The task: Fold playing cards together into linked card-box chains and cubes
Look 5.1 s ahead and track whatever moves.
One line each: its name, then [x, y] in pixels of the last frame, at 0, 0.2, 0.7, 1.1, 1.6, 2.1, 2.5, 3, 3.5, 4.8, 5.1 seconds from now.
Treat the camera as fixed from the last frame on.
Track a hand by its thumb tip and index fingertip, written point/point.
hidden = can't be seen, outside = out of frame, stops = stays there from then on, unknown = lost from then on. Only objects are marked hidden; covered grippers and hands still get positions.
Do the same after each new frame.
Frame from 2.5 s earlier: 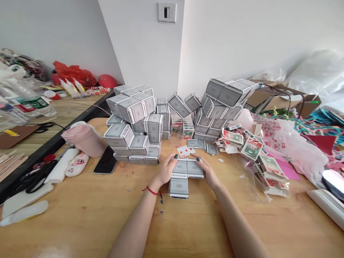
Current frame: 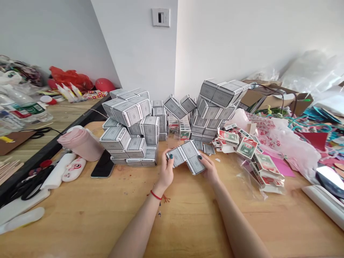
L-shaped chain of grey card boxes: [188, 155] [189, 164] [187, 169] [184, 170] [188, 168] [187, 169] [185, 169] [184, 165] [187, 168] [186, 166] [189, 167]
left hand: [173, 157]/[172, 150] [173, 159]/[175, 153] [172, 158]/[174, 158] [171, 157]/[173, 159] [183, 167]/[175, 147] [181, 164]/[176, 148] [173, 160]/[172, 149] [169, 159]/[168, 149] [174, 162]/[175, 156] [172, 161]/[172, 154] [177, 162]/[166, 148]
right hand: [199, 157]/[196, 151] [198, 161]/[196, 149] [194, 162]/[194, 159] [191, 164]/[192, 161] [196, 157]/[191, 155] [194, 158]/[188, 157] [195, 158]/[188, 154] [196, 166]/[193, 149] [198, 162]/[191, 159] [186, 173]/[195, 157] [195, 160]/[201, 153]

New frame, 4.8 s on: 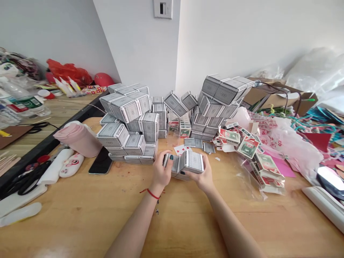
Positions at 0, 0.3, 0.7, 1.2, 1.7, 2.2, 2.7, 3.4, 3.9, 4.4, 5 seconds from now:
L-shaped chain of grey card boxes: [185, 165] [188, 166] [185, 164] [183, 166] [182, 166] [180, 164] [183, 155] [183, 156] stops
left hand: [171, 159]/[171, 152] [176, 160]/[165, 146] [178, 160]/[170, 151] [174, 158]/[163, 148] [177, 159]/[167, 149] [179, 161]/[166, 144] [171, 155]/[175, 157] [114, 177]/[107, 170] [130, 181]/[131, 173] [177, 162]/[172, 153] [176, 160]/[176, 152]
right hand: [185, 172]/[195, 156] [194, 159]/[201, 151] [190, 159]/[195, 153] [193, 159]/[196, 151] [193, 158]/[191, 156] [193, 158]/[190, 156] [194, 159]/[191, 157] [195, 161]/[190, 158] [195, 162]/[190, 158] [194, 165]/[193, 154] [193, 166]/[193, 162]

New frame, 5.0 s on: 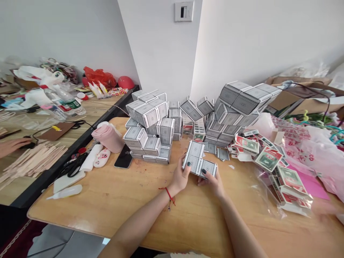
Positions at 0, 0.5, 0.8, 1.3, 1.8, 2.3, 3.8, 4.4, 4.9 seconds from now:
L-shaped chain of grey card boxes: [198, 161] [192, 177] [189, 179] [189, 179] [189, 178] [189, 179] [190, 181] stops
left hand: [189, 164]/[189, 156] [182, 165]/[186, 160] [183, 167]/[185, 166] [183, 166]/[183, 168] [181, 165]/[184, 167] [181, 165]/[184, 166] [184, 172]/[187, 167] [184, 170]/[187, 166] [189, 221]/[186, 173]
right hand: [205, 171]/[205, 167] [207, 171]/[205, 159] [200, 172]/[200, 165] [200, 172]/[199, 164] [203, 170]/[199, 163] [202, 170]/[198, 164] [202, 172]/[195, 169] [201, 171]/[197, 164] [201, 171]/[196, 166]

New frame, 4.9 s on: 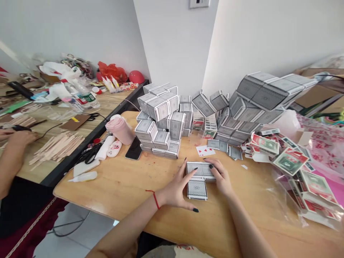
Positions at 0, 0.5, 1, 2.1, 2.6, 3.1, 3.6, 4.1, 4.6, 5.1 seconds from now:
L-shaped chain of grey card boxes: [199, 178] [195, 173] [195, 173] [192, 167] [197, 169] [198, 170] [191, 171] [197, 176] [198, 182] [195, 180]
left hand: [196, 215]/[195, 169] [191, 201]/[195, 166] [191, 201]/[197, 167] [190, 161]/[190, 154] [197, 167]/[201, 155] [196, 170]/[200, 156] [189, 184]/[187, 170] [194, 188]/[186, 174] [189, 178]/[193, 167] [189, 176]/[194, 168]
right hand: [210, 168]/[205, 163] [201, 177]/[203, 160] [203, 177]/[204, 159] [202, 172]/[200, 158] [199, 170]/[198, 156] [203, 175]/[203, 153] [196, 169]/[197, 158] [198, 178]/[199, 167] [198, 179]/[197, 160] [198, 178]/[191, 164]

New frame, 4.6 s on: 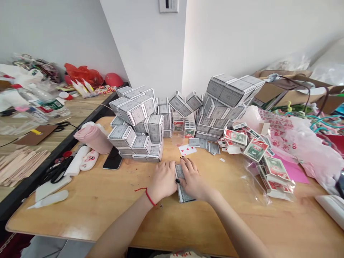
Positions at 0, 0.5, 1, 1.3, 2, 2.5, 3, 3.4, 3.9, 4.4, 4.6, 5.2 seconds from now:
L-shaped chain of grey card boxes: [182, 182] [178, 181] [178, 179] [182, 176] [186, 164] [183, 161] [188, 162] [191, 164] [190, 163] stops
left hand: [172, 180]/[176, 168] [172, 178]/[177, 169] [169, 181]/[163, 166] [174, 177]/[169, 164] [175, 157]/[178, 152] [177, 157]/[177, 150] [175, 156]/[175, 150] [183, 168]/[182, 155] [174, 158]/[179, 159] [184, 165]/[182, 157] stops
right hand: [181, 180]/[179, 161] [180, 178]/[174, 166] [181, 175]/[185, 157] [184, 172]/[188, 158] [191, 160]/[188, 149] [186, 160]/[182, 150] [194, 156]/[195, 146] [203, 155]/[197, 148] [203, 158]/[194, 158] [207, 156]/[196, 151] [195, 160]/[192, 153] [193, 161]/[195, 152]

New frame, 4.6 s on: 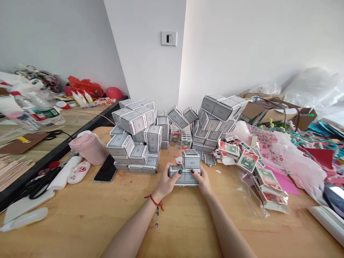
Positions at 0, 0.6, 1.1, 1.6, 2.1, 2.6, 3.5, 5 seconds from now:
L-shaped chain of grey card boxes: [187, 171] [188, 171] [188, 171] [185, 175] [186, 176] [186, 177] [184, 172] [154, 151]
left hand: [180, 172]/[177, 168] [181, 174]/[179, 167] [182, 180]/[179, 165] [183, 184]/[179, 166] [184, 184]/[180, 164] [183, 185]/[177, 160] [173, 170]/[168, 160] [144, 154]/[135, 137]
right hand: [193, 170]/[190, 164] [191, 171]/[192, 162] [193, 173]/[195, 160] [191, 183]/[192, 164] [191, 184]/[190, 165] [193, 176]/[195, 156] [193, 167]/[191, 163] [199, 165]/[196, 165]

